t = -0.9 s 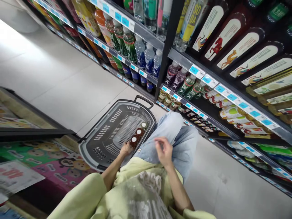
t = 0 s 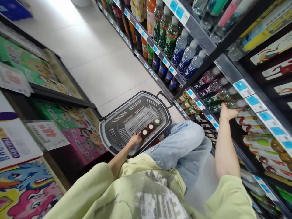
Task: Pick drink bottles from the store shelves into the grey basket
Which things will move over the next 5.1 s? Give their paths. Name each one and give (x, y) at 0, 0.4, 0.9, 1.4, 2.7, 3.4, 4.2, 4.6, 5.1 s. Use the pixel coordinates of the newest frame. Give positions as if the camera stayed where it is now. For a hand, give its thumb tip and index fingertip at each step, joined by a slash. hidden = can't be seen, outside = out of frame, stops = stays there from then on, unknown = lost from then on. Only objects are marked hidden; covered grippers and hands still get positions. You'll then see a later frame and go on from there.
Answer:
green sports drink bottle: (224, 105) (227, 127) (216, 169) (213, 164) (212, 165) (214, 175) (181, 189) (169, 174) (157, 144)
left hand: (141, 139)/(140, 137) (145, 134)/(145, 131) (193, 171)/(202, 160) (187, 161)/(199, 159) (192, 160)/(199, 150) (198, 159)/(187, 163) (176, 159)/(174, 152) (160, 145)/(153, 146) (153, 126)/(145, 126)
right hand: (222, 106)/(240, 108) (236, 132)/(239, 129) (218, 157)/(207, 149) (219, 154)/(205, 144) (221, 158)/(213, 151) (222, 160)/(213, 153) (162, 164)/(166, 149) (183, 158)/(172, 149) (183, 159)/(173, 150)

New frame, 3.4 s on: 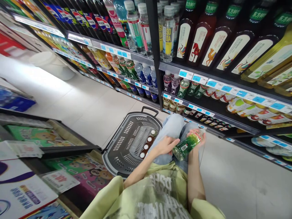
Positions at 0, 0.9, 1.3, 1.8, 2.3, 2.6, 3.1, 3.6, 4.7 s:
green sports drink bottle: (188, 145) (160, 164) (144, 156) (137, 144) (141, 131) (146, 130) (151, 129) (151, 127) (149, 127)
left hand: (180, 141)/(175, 149) (158, 148)/(158, 144) (136, 141)/(133, 145) (130, 132)/(126, 135) (140, 128)/(136, 127) (145, 130)/(144, 128) (151, 128)/(151, 125) (151, 126)/(151, 124) (186, 119)/(185, 118)
right hand: (205, 133)/(198, 132) (149, 158)/(151, 146) (164, 145)/(158, 144) (165, 146)/(159, 144) (166, 142)/(159, 143) (168, 140)/(160, 142) (170, 136)/(160, 140) (169, 136)/(159, 140) (232, 114)/(242, 112)

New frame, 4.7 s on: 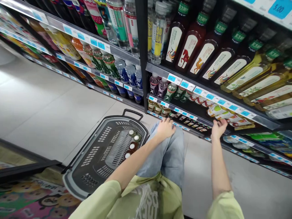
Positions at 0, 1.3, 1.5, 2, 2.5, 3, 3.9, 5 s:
yellow tea bottle with white and lime label: (218, 111) (218, 115) (221, 119) (194, 134) (180, 133) (182, 136) stops
left hand: (174, 126)/(172, 123) (174, 123)/(172, 124) (174, 124)/(173, 124) (180, 129)/(177, 125) (170, 133)/(177, 127) (170, 137)/(175, 126) (171, 141)/(173, 127) (171, 140)/(174, 127)
right hand: (213, 120)/(221, 118) (222, 107)/(224, 109) (234, 116)/(234, 118) (210, 131)/(207, 131) (197, 133)/(193, 132) (200, 137)/(197, 135) (200, 138)/(196, 136) (202, 138)/(196, 135)

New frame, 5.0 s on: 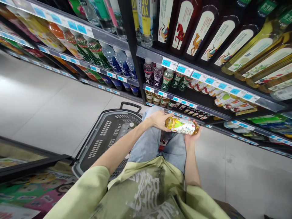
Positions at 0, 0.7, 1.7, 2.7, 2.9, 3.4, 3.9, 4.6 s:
yellow tea bottle with white and lime label: (182, 126) (182, 126) (182, 127) (182, 127) (184, 127) (177, 135) (131, 149) (120, 159)
left hand: (169, 129)/(172, 116) (169, 131)/(174, 117) (168, 131)/(176, 117) (170, 131)/(172, 118) (171, 130)/(174, 118) (159, 147)/(159, 129) (127, 155)/(127, 146) (123, 162)/(121, 158)
right hand: (201, 126)/(195, 123) (203, 125)/(195, 123) (204, 128)/(196, 125) (202, 127)/(196, 125) (204, 128)/(197, 125) (207, 131)/(193, 131) (122, 148)/(129, 137) (119, 166)/(112, 151)

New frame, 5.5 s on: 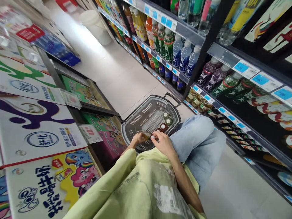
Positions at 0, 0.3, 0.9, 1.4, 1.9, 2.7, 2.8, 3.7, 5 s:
yellow tea bottle with white and lime label: (143, 137) (147, 140) (146, 138) (148, 127) (146, 136) stops
yellow tea bottle with white and lime label: outside outside outside outside outside outside outside outside (246, 152)
left hand: (145, 139)/(145, 137) (148, 141)/(147, 137) (146, 138)/(144, 135) (151, 125)/(151, 124) (190, 135)/(194, 131) (194, 141)/(197, 138) (195, 143)/(198, 139) (196, 143)/(199, 140) (194, 145)/(199, 139)
right hand: (153, 138)/(151, 136) (152, 138)/(150, 136) (150, 138)/(149, 135) (151, 134)/(151, 133) (197, 147)/(194, 145) unknown

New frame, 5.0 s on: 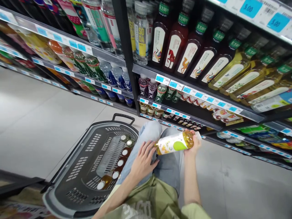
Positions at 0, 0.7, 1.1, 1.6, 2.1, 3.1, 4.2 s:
yellow tea bottle with white and lime label: (176, 143) (170, 153) (169, 153) (169, 155) (172, 153) (169, 156) (169, 154)
left hand: (156, 156)/(157, 148) (158, 167)/(161, 152) (158, 169)/(159, 152) (159, 172)/(160, 153) (154, 168)/(162, 154) (158, 177)/(159, 157) (159, 169)/(160, 152)
right hand: (193, 135)/(192, 133) (184, 139)/(182, 140) (183, 140)/(180, 141) (183, 143)/(181, 144) unknown

